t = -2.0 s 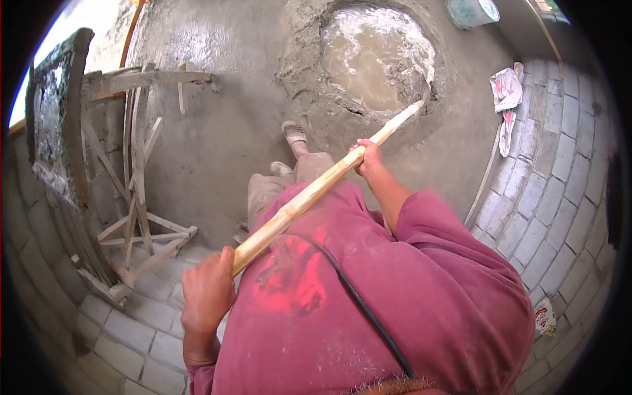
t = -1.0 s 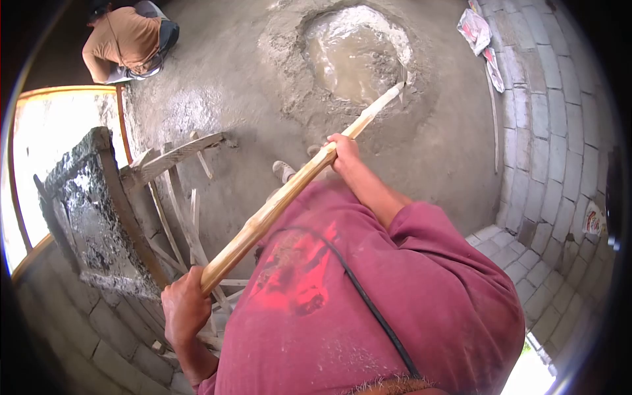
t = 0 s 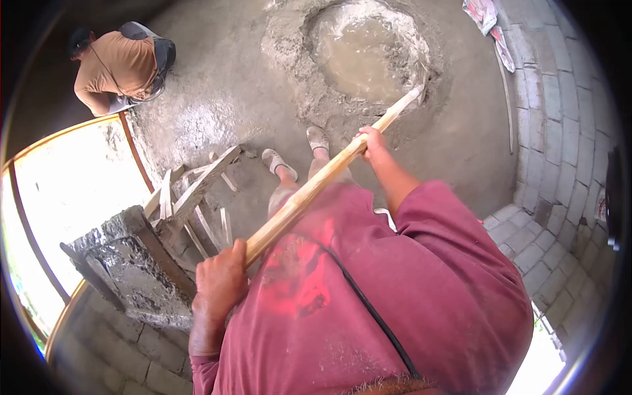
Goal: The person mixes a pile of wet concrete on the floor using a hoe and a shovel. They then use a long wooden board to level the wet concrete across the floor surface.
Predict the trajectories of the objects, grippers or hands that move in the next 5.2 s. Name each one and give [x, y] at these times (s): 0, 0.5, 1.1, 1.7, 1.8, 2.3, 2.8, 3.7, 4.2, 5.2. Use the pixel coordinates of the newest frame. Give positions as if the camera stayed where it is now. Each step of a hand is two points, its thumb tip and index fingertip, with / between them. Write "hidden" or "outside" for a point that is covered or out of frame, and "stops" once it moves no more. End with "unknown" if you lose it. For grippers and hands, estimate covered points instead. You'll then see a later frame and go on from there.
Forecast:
long wooden-handled shovel: [338, 164] [312, 166] [329, 142] [322, 128] [313, 130] [266, 115] [270, 74] [202, 13] outside outside
left hand: [240, 264]/[238, 255] [190, 276]/[190, 268] [181, 272]/[180, 249] [200, 209]/[197, 197] [188, 210]/[185, 200] [122, 181]/[125, 167] [106, 105]/[114, 99] [79, 22]/[86, 15] unknown
right hand: [361, 128]/[363, 129] [338, 130]/[339, 133] [352, 108]/[353, 110] [352, 105]/[353, 108] [346, 108]/[347, 110] [323, 95]/[323, 99] [320, 78]/[322, 84] [264, 34]/[264, 40] [251, 16]/[252, 19] outside

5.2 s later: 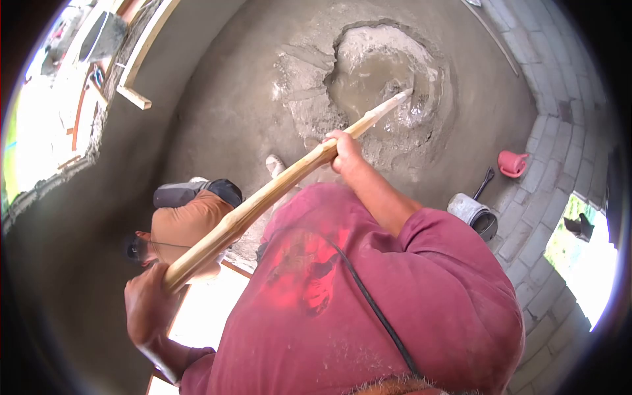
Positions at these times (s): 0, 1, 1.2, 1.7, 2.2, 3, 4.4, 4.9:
long wooden-handled shovel: [298, 171] [303, 176] [298, 182] [302, 171] [281, 196] [284, 203] [262, 202] [270, 197]
left hand: [172, 284]/[169, 273] [219, 282]/[216, 268] [220, 293]/[216, 277] [237, 289]/[233, 273] [197, 321]/[192, 303] [198, 317]/[192, 298] [177, 312]/[173, 293] [180, 311]/[176, 297]
right hand: [330, 132]/[332, 132] [327, 143]/[332, 142] [321, 147]/[329, 145] [320, 135]/[329, 133] [293, 170]/[302, 168] [301, 175]/[308, 173] [296, 155]/[299, 158] [296, 159]/[298, 161]

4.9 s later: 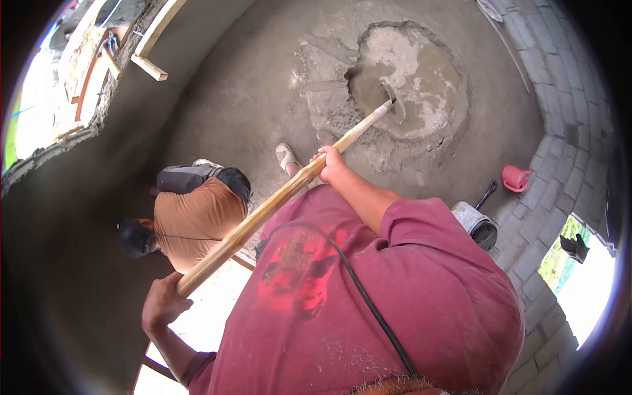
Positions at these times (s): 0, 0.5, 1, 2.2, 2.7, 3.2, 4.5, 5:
long wooden-handled shovel: [295, 184] [305, 189] [309, 197] [430, 205] [531, 208] [540, 194] [504, 167] [550, 180]
left hand: [188, 302]/[183, 286] [194, 318]/[187, 296] [186, 297]/[183, 280] [368, 267]/[370, 239] [562, 193]/[574, 176] unknown
right hand: [319, 148]/[321, 151] [330, 149]/[331, 152] [343, 158]/[343, 163] [442, 186]/[438, 185] [426, 263]/[422, 261] [455, 278]/[453, 275] [547, 206]/[546, 205] [568, 132]/[565, 128]

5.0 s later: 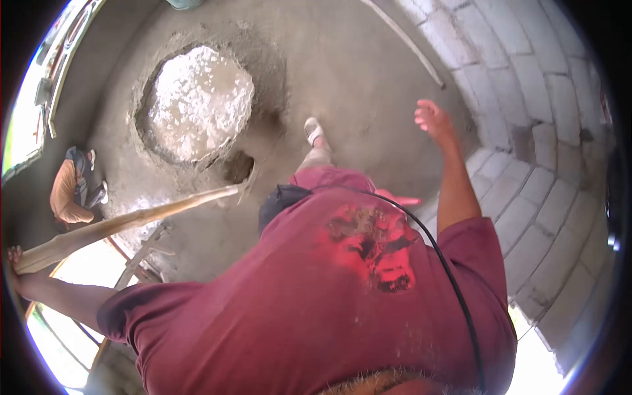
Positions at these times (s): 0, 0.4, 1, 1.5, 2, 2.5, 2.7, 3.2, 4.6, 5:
long wooden-handled shovel: [143, 216] [117, 211] [157, 222] [436, 260] [483, 233] [462, 190] [451, 188] [431, 184] [445, 136] [439, 120]
right hand: [420, 111]/[418, 104] [421, 131]/[419, 129] [407, 86]/[403, 84] [357, 50]/[350, 51] [405, 191]/[411, 191] [426, 180]/[429, 177] [423, 180]/[424, 178] [398, 173]/[398, 171] [409, 128]/[410, 126] [399, 114]/[399, 111]

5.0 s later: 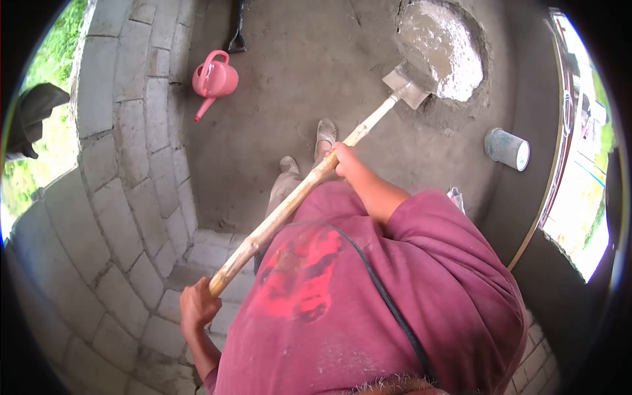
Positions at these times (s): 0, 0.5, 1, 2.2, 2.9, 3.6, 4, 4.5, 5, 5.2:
long wooden-handled shovel: [318, 175] [322, 211] [313, 220] [386, 240] [401, 240] [437, 243] [433, 250] [447, 243] [457, 245] [463, 245]
left hand: [214, 298]/[210, 288] [226, 301]/[226, 290] [229, 341]/[227, 338] [314, 330]/[311, 322] [353, 360]/[353, 357] [396, 335]/[392, 329] [381, 345]/[378, 340] [420, 348]/[421, 345] [428, 333]/[425, 330] [437, 326]/[432, 320]
right hand: [332, 144]/[334, 147] [361, 169]/[365, 171] [307, 205]/[308, 206] [399, 203]/[400, 202] [387, 226]/[385, 227] [435, 210]/[437, 207] [427, 222]/[426, 221] [434, 228]/[431, 229] [449, 220]/[448, 220] [461, 215]/[461, 211]

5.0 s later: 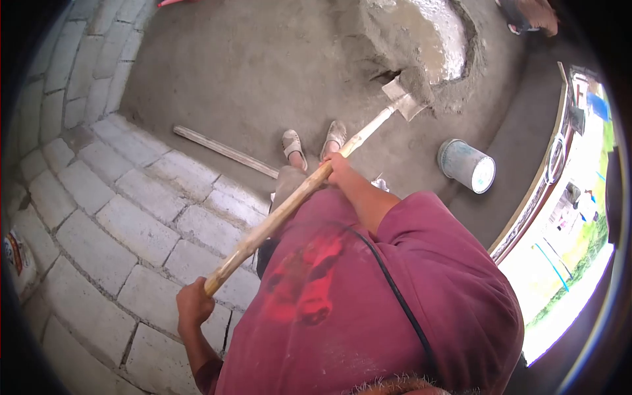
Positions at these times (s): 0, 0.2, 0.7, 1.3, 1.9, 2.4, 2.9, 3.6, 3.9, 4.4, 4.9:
long wooden-handled shovel: [314, 181] [322, 183] [317, 183] [371, 202] [396, 208] [398, 210] [422, 217] [451, 203] [446, 205] [439, 220] [464, 203]
left hand: [207, 296]/[205, 288] [222, 292]/[222, 278] [185, 282]/[185, 272] [289, 336]/[288, 332] [332, 311]/[327, 300] [303, 320]/[301, 314] [375, 343]/[376, 343] [417, 299]/[410, 291] [388, 301]/[383, 292] [397, 341]/[399, 340] [436, 304]/[435, 301]
right hand: [326, 157]/[325, 158] [346, 153]/[352, 155] [336, 158]/[334, 160] [363, 184]/[361, 185] [407, 171]/[408, 172] [398, 182]/[396, 184] [406, 202]/[404, 202] [449, 167]/[451, 166] [447, 173]/[448, 172] [422, 205]/[422, 207] [453, 183]/[452, 184]

